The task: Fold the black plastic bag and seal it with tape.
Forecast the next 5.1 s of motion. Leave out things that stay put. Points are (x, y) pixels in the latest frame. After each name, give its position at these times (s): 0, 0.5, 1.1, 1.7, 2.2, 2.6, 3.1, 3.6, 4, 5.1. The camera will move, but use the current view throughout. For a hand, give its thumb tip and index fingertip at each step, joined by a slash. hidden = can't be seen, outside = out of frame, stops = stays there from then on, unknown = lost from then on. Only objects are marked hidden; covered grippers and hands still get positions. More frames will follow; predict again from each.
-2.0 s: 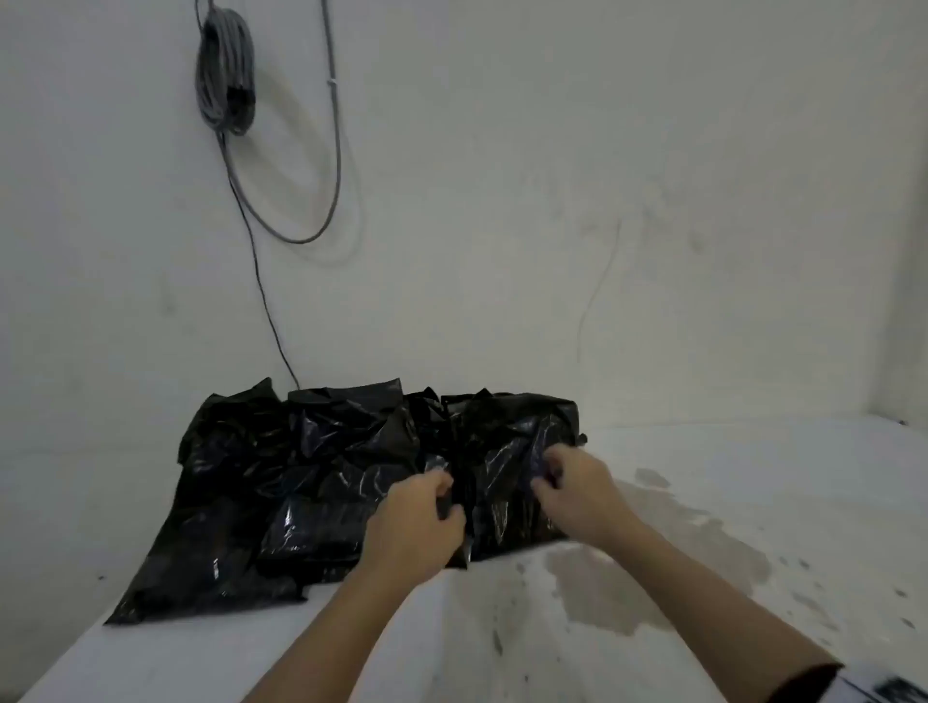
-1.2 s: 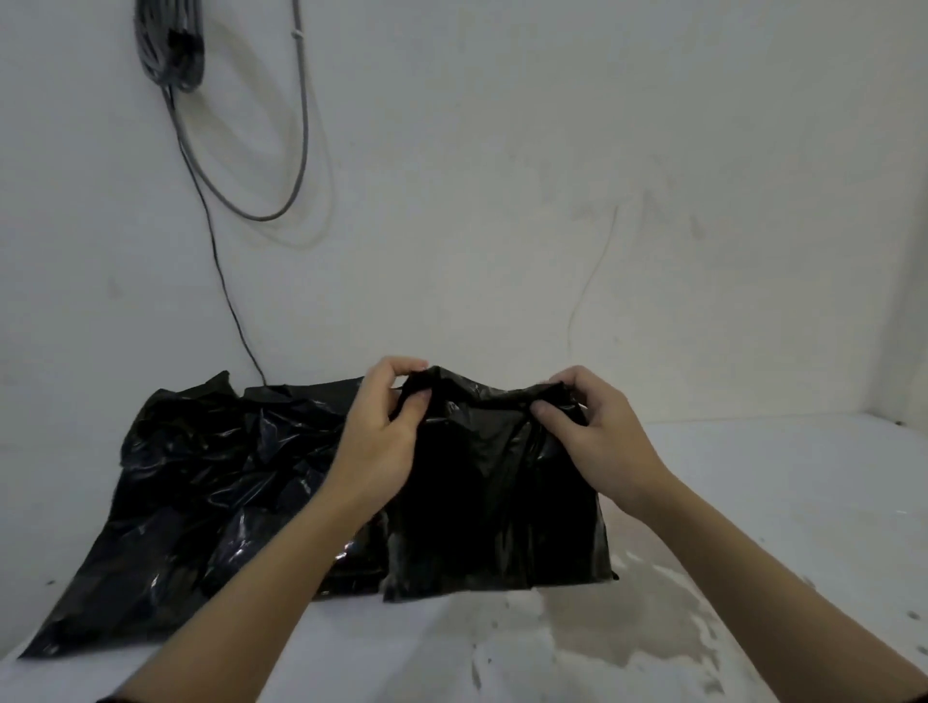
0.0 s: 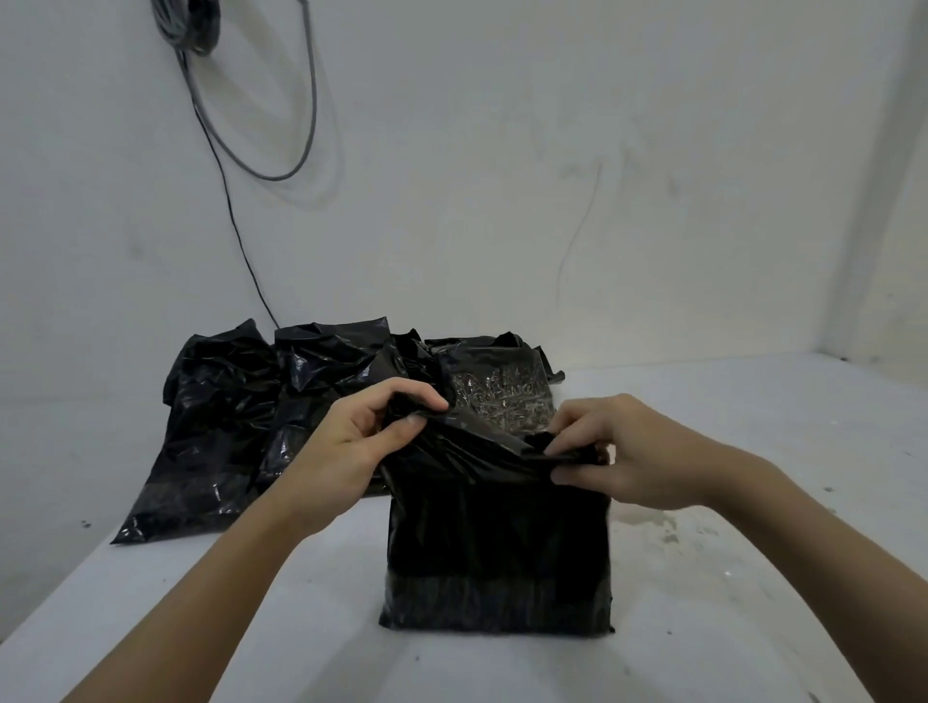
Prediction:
black plastic bag: (497, 525) (545, 532) (571, 519) (528, 500) (513, 470) (511, 463) (506, 463) (505, 475) (500, 469) (501, 515)
left hand: (424, 418)/(449, 411) (466, 424)/(484, 424) (456, 404)/(462, 394) (412, 388)/(462, 384) (413, 395)/(413, 370) (403, 359)/(399, 350) (392, 341)/(400, 319) (395, 350)/(401, 332) (399, 361)/(421, 341) (401, 371)/(417, 369)
right hand: (547, 476)/(539, 475) (589, 496)/(631, 496) (593, 408)/(668, 406) (600, 443)/(624, 420) (589, 401)/(606, 376) (604, 356)/(601, 355) (606, 346)/(607, 342) (602, 353)/(600, 344) (600, 366)/(591, 368) (593, 378)/(584, 391)

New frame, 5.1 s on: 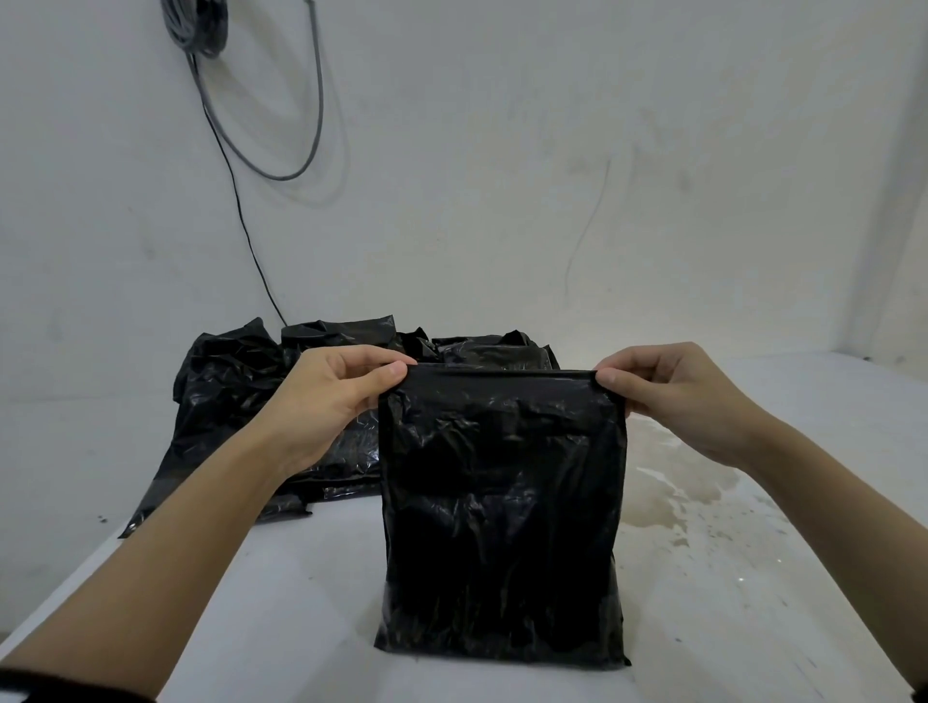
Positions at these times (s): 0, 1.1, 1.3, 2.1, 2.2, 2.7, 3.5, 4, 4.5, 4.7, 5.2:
black plastic bag: (502, 515) (502, 510) (501, 509) (489, 514) (487, 517) (485, 524) (485, 524) (487, 541) (493, 563) (495, 566) (503, 564)
left hand: (401, 368)/(417, 366) (407, 354)/(416, 370) (403, 351)/(414, 373) (403, 390)/(413, 416) (404, 398)/(413, 424) (409, 426)/(420, 442) (406, 428)/(418, 441) (403, 464)/(419, 458) (433, 551)/(416, 548) (431, 567)/(404, 559) (487, 564)/(495, 558)
right hand: (598, 375)/(587, 388) (600, 366)/(587, 391) (599, 366)/(593, 388) (559, 399)/(565, 411) (555, 409)/(559, 422) (549, 429)/(548, 439) (543, 432)/(539, 432) (557, 460)/(541, 452) (547, 538)/(557, 529) (555, 553)/(571, 554) (531, 566)/(531, 569)

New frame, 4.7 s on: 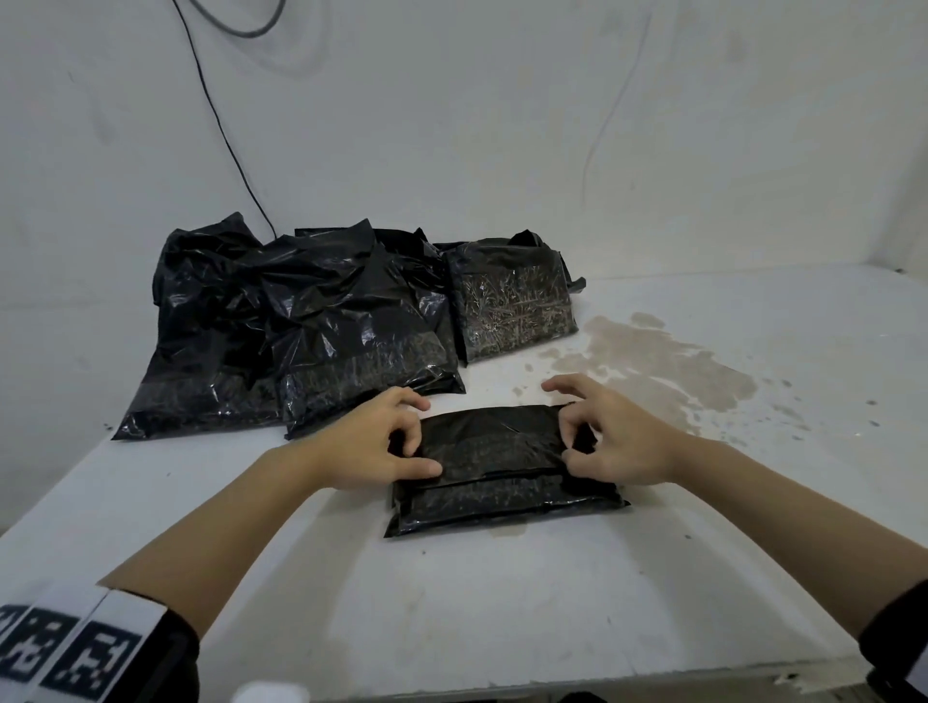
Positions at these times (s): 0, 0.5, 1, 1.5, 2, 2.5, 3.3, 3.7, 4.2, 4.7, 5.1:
black plastic bag: (502, 468) (511, 466) (509, 465) (512, 468) (511, 476) (514, 472) (527, 477) (529, 483) (532, 484) (527, 480) (524, 491)
left hand: (436, 469)/(408, 461) (495, 465)/(503, 461) (485, 457)/(493, 452) (454, 477)/(492, 471) (492, 447)/(480, 491) (496, 453)/(470, 412) (511, 480)/(534, 428) (519, 493)/(512, 493) (506, 503)/(516, 479) (455, 506)/(488, 488) (426, 504)/(458, 502)
right hand: (563, 457)/(582, 457) (541, 467)/(540, 471) (557, 456)/(534, 453) (581, 471)/(576, 485) (529, 431)/(577, 462) (548, 434)/(546, 398) (559, 461)/(537, 462) (562, 483)/(558, 486) (604, 468)/(574, 457) (635, 475)/(612, 467) (621, 481)/(611, 488)

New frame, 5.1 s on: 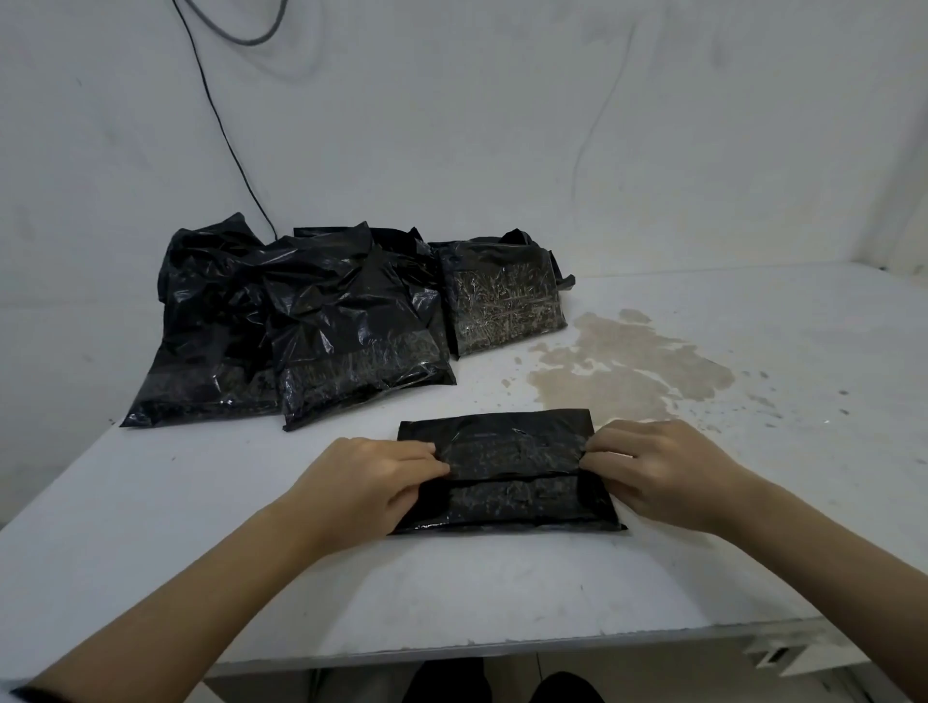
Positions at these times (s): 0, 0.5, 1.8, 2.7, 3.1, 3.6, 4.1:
black plastic bag: (508, 473) (500, 476) (495, 479) (500, 480) (501, 486) (533, 498) (530, 494)
left hand: (415, 484)/(446, 483) (402, 471)/(427, 471) (480, 464)/(407, 488) (443, 483)/(461, 405) (467, 479)/(472, 418) (501, 491)/(552, 410) (559, 562)/(600, 492)
right hand: (599, 463)/(590, 470) (602, 463)/(588, 476) (511, 460)/(577, 487) (546, 469)/(548, 413) (556, 468)/(549, 412) (598, 477)/(581, 419) (615, 472)/(615, 424)

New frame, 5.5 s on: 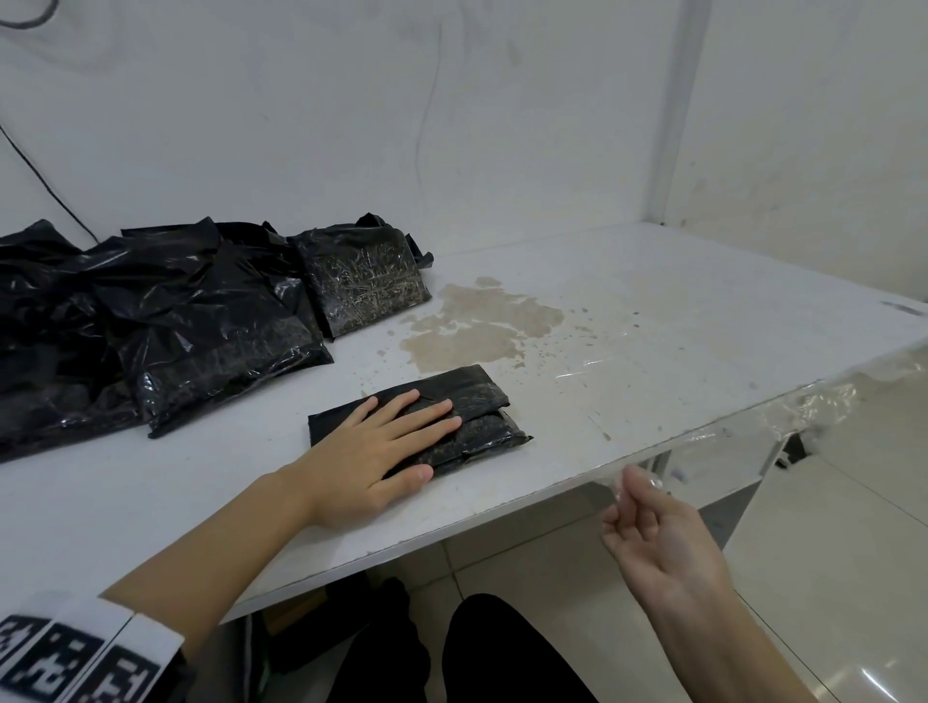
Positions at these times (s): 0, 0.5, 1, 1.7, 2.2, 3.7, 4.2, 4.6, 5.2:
clear tape strip: (674, 464) (579, 361) (489, 217) (368, 266) (287, 305) (404, 397) (408, 420) (406, 436) (406, 438)
left hand: (431, 467)/(464, 419) (435, 468)/(465, 418) (436, 464)/(462, 415) (389, 416)/(393, 383) (297, 372)/(354, 400) (306, 406)/(317, 428) (327, 433)/(323, 448) (319, 447)/(319, 461) (300, 519)/(323, 484)
right hand: (612, 473)/(623, 470) (579, 312)/(595, 311) (492, 165)/(504, 166) (367, 179)/(388, 183) (289, 202)/(307, 202) (487, 369)/(496, 380) (488, 391)/(496, 409) (482, 400)/(494, 411) (501, 426)/(513, 442)

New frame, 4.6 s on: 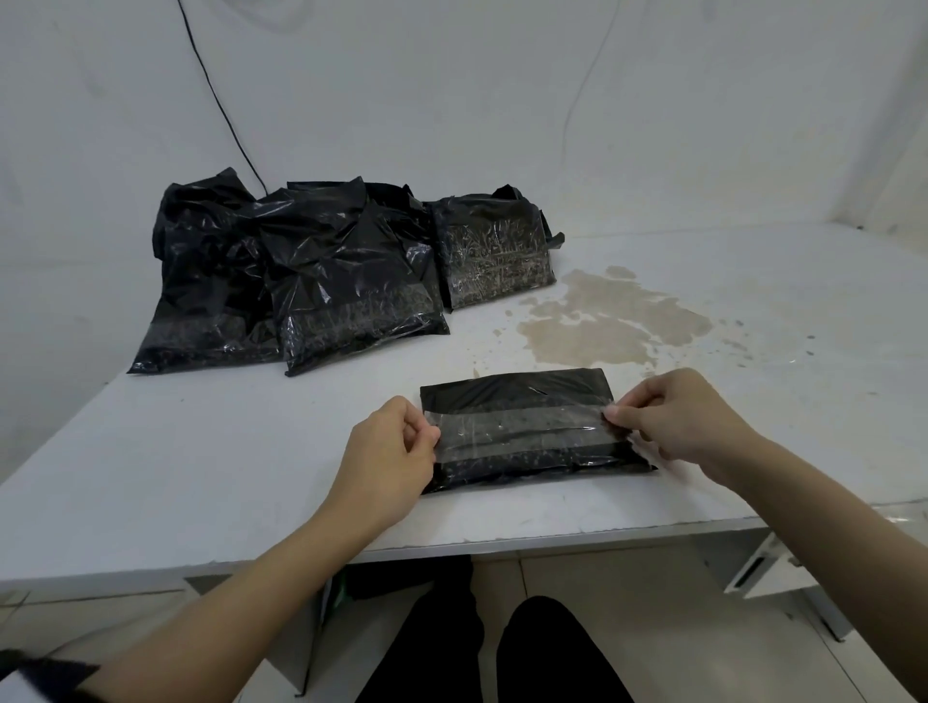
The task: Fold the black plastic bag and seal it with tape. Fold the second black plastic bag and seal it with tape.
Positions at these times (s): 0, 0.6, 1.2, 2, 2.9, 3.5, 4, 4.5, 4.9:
black plastic bag: (525, 429) (522, 430) (528, 412) (521, 414) (520, 414) (520, 415) (520, 343) hidden hidden
clear tape strip: (522, 432) (522, 432) (524, 412) (515, 414) (511, 415) (510, 416) hidden hidden hidden
left hand: (430, 419)/(429, 435) (401, 483)/(428, 456) (488, 388)/(434, 383) (510, 375)/(428, 388) (447, 372)/(425, 396) (463, 408)/(450, 376) (451, 404)/(424, 336) unknown
right hand: (604, 407)/(617, 422) (620, 440)/(633, 462) (553, 399)/(601, 444) (527, 377)/(587, 422) (556, 387)/(597, 442) (519, 399)/(523, 353) (491, 342)/(533, 319) unknown

